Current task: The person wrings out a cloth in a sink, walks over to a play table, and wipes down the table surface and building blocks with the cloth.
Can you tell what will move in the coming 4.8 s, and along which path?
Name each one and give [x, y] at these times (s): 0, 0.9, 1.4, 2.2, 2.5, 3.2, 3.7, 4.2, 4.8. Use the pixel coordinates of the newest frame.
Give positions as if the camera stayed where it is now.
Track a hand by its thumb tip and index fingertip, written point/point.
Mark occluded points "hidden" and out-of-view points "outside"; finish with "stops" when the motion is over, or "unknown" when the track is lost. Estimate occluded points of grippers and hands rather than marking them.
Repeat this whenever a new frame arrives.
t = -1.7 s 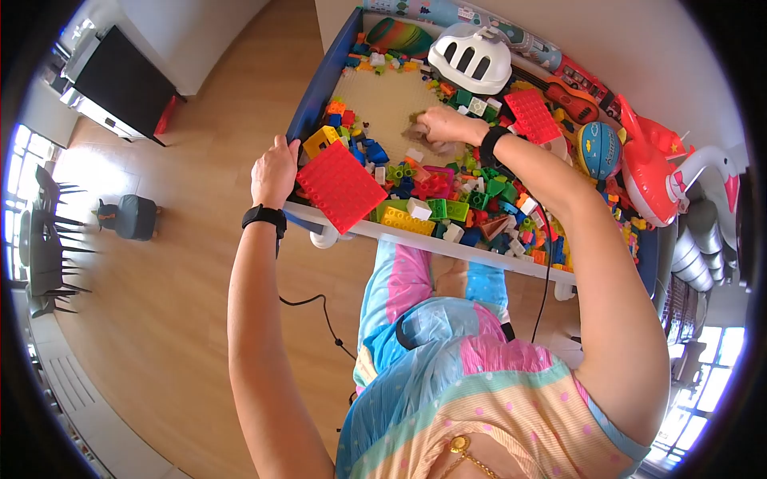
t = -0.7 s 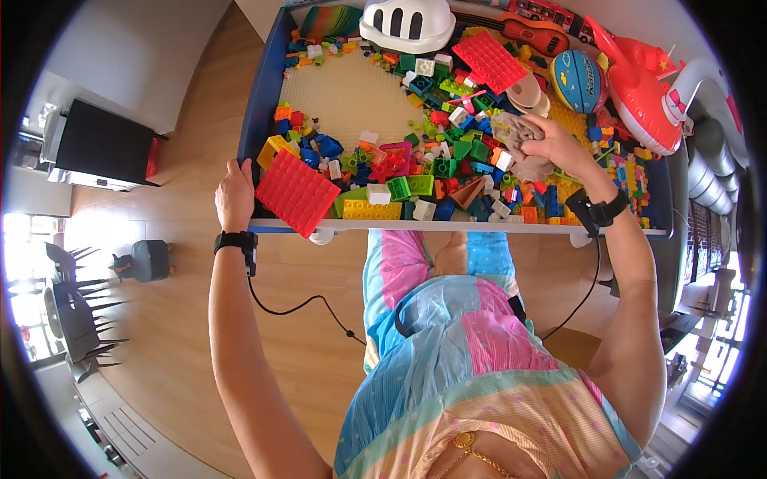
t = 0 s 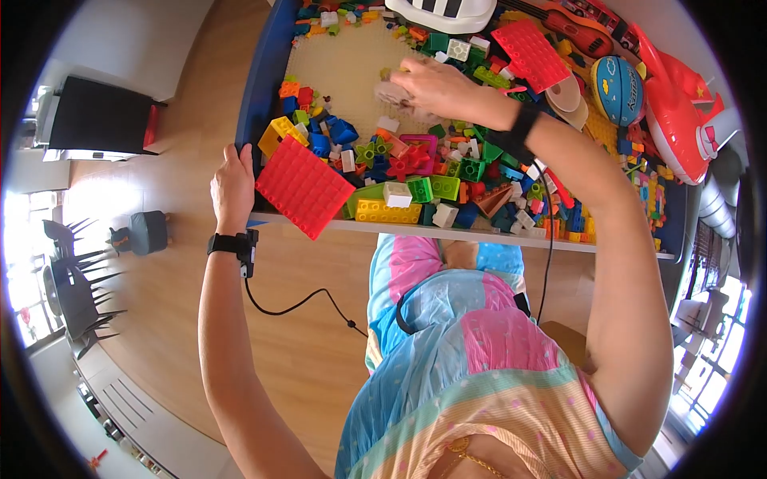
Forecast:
beige cloth: [398, 96] [470, 107] [409, 128] [422, 76] [335, 36] [316, 18] [344, 58] [357, 4] [366, 44]
rainbow slinky: outside outside outside outside outside outside outside outside [333, 7]
right hand: [413, 99]/[404, 83] [481, 107]/[478, 103] [428, 132]/[426, 129] [425, 83]/[401, 63] [329, 38]/[324, 22] [304, 14]/[309, 10] [331, 53]/[319, 55] [341, 1]/outside [344, 40]/[353, 30]

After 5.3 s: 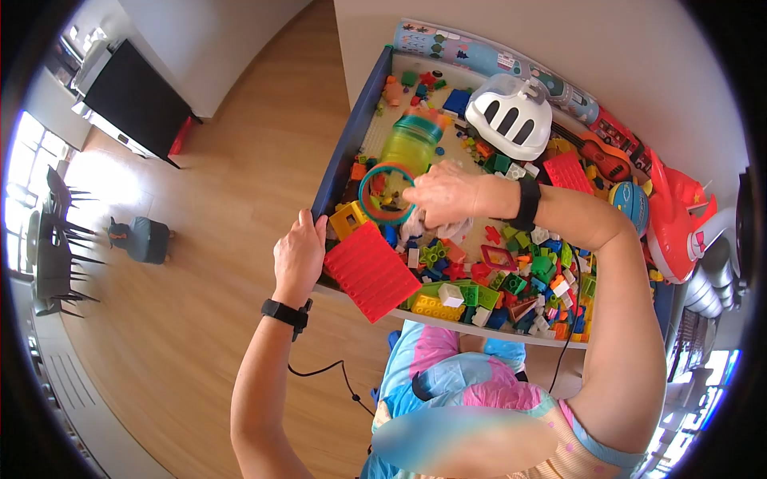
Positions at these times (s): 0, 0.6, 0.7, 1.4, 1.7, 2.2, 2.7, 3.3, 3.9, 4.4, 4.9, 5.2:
beige cloth: [436, 225] [465, 213] [467, 173] [404, 88] [399, 106] [430, 82] [405, 71] [404, 108] [429, 83] [409, 96] [424, 125] [447, 139]
right hand: [434, 213]/[429, 199] [466, 213]/[425, 176] [462, 174]/[433, 146] [400, 76]/[401, 72] [404, 109]/[397, 103] [426, 80]/[430, 74] [401, 71]/[398, 65] [400, 103]/[396, 97] [425, 76]/[431, 68] [404, 82]/[405, 81] [429, 118]/[429, 116] [442, 134]/[442, 127]

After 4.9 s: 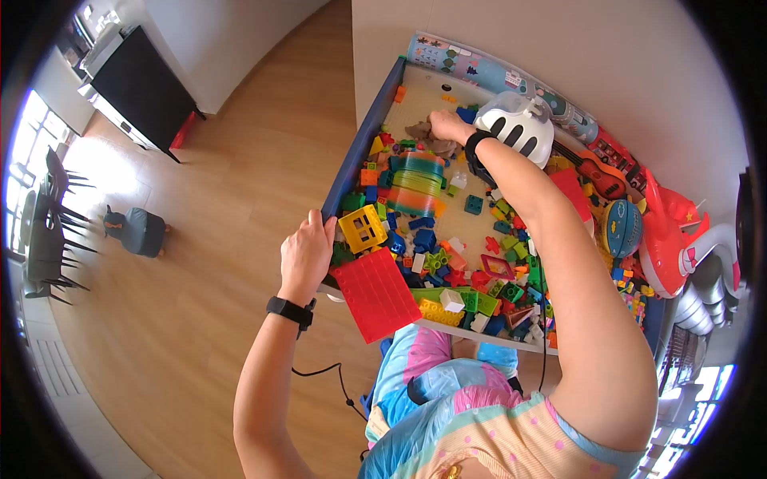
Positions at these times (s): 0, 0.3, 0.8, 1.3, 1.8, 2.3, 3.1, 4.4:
beige cloth: [431, 137] [454, 151] [483, 212] [454, 165] [509, 215] [556, 354] [580, 361] [582, 351]
red square baseplate: [376, 295] [376, 295] [376, 295] [376, 295] [376, 295] [386, 293] [476, 207] [480, 202]
white toy knight helmet: [518, 128] [518, 128] [518, 128] [518, 128] [518, 128] [518, 128] [518, 128] [473, 114]
left hand: [333, 219]/[317, 226] [331, 219]/[316, 226] [334, 219]/[316, 224] [334, 218]/[317, 224] [334, 219]/[316, 223] [395, 327]/[375, 276] [498, 183]/[492, 155] [482, 129]/[489, 95]
right hand: [437, 130]/[436, 128] [449, 146]/[449, 139] [479, 208]/[476, 193] [452, 149]/[450, 141] [512, 212]/[510, 186] [566, 355]/[567, 325] [577, 367]/[587, 344] [579, 356]/[588, 333]

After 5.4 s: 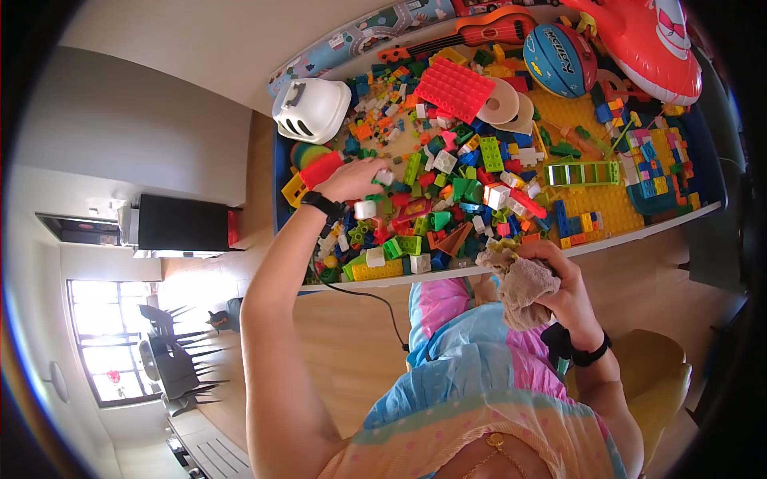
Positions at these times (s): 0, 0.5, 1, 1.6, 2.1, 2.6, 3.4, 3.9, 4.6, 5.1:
beige cloth: [520, 285] [517, 289] [533, 294] [529, 299] [523, 297] [531, 287] [536, 275] [538, 273] [538, 269] [543, 279]
red square baseplate: [454, 89] [454, 89] [454, 89] [454, 89] [454, 89] [470, 95] [398, 153] [369, 170] stops
beige round funnel toy: [505, 105] [505, 105] [505, 105] [505, 105] [505, 105] [505, 105] [453, 134] [414, 168] stops
yellow toy car base block: hidden hidden hidden hidden hidden hidden [495, 92] [495, 92] [474, 96] [449, 106]
long red brick: [527, 204] [527, 204] [527, 204] [520, 195] [444, 180] [460, 179] stops
left hand: [378, 191]/[383, 167] [477, 161]/[472, 137] [411, 171]/[412, 150] [494, 233]/[509, 204] [417, 191]/[425, 174] [489, 90]/[478, 63] [426, 146]/[432, 115] [430, 120]/[423, 95] [490, 91]/[474, 77] [427, 138]/[420, 118]
right hand: [523, 292]/[524, 259] [520, 302]/[522, 267] [536, 302]/[539, 267] [529, 309]/[533, 274] [524, 306]/[527, 270] [534, 297]/[536, 259] [536, 284]/[539, 248] [539, 282]/[541, 248] [538, 278]/[542, 244] [541, 286]/[545, 251]

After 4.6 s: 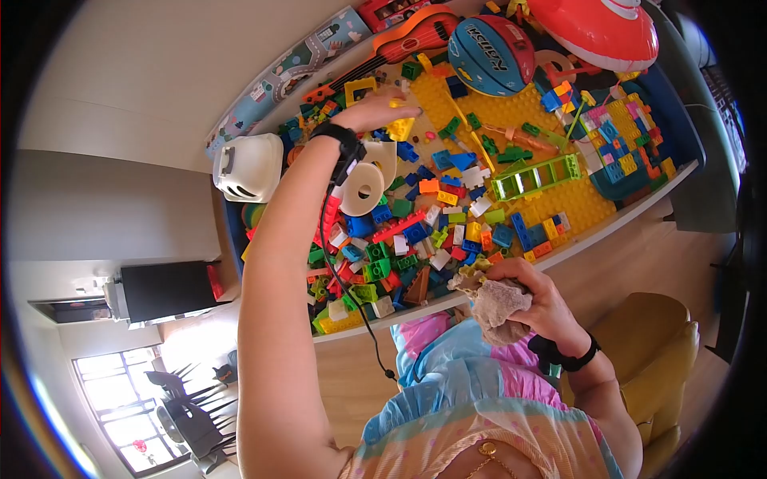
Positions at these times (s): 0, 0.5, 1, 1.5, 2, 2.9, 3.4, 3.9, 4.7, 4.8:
beige cloth: [495, 305] [502, 314] [485, 302] [489, 298] [492, 302] [390, 126] [349, 150] [364, 153] [375, 133] [371, 137]
red square baseplate: [331, 216] [331, 216] [331, 216] [331, 216] [331, 216] [331, 216] [331, 216] [298, 227] [309, 220] [309, 220]
yellow toy car base block: [401, 122] [378, 141] [355, 159] [335, 177] [328, 182] [313, 193] stops
left hand: [417, 114]/[400, 99] [363, 179]/[354, 156] [396, 150]/[394, 125] [359, 154]/[351, 148] [341, 186]/[342, 181] [349, 177]/[351, 175] [345, 183]/[339, 180] [277, 212]/[272, 193] [308, 315]/[304, 312] [308, 315]/[304, 312]
right hand: [497, 314]/[495, 280] [502, 320]/[499, 286] [487, 310]/[483, 276] [492, 306]/[488, 272] [493, 308]/[490, 275] [384, 126]/[373, 108] [357, 151]/[351, 144] [369, 142]/[369, 138] [378, 133]/[385, 111] [366, 138]/[370, 108]

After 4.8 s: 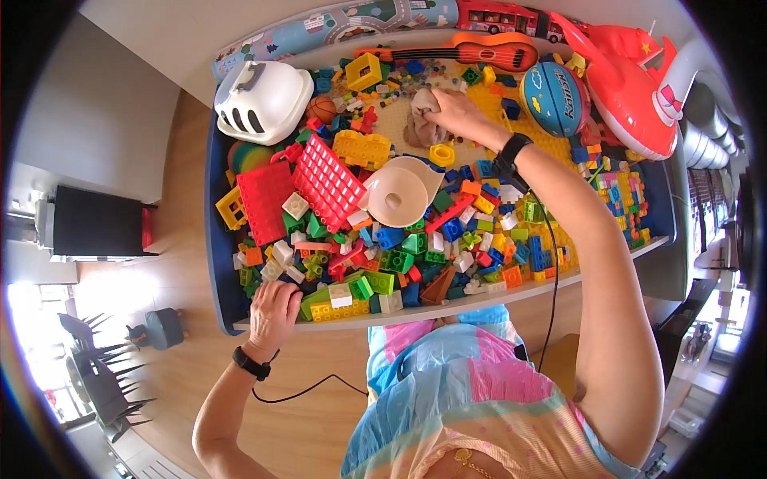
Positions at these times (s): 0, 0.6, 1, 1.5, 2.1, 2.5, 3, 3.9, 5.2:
beige cloth: [423, 120] [410, 120] [430, 104] [441, 97] [451, 128] [433, 108] [457, 97] [489, 87] [432, 104]
right hand: [421, 119]/[431, 93] [409, 121]/[413, 106] [427, 95]/[432, 100] [453, 81]/[443, 80] [446, 121]/[450, 108] [429, 95]/[433, 92] [459, 89]/[462, 84] [486, 72]/[481, 76] [439, 107]/[433, 91]

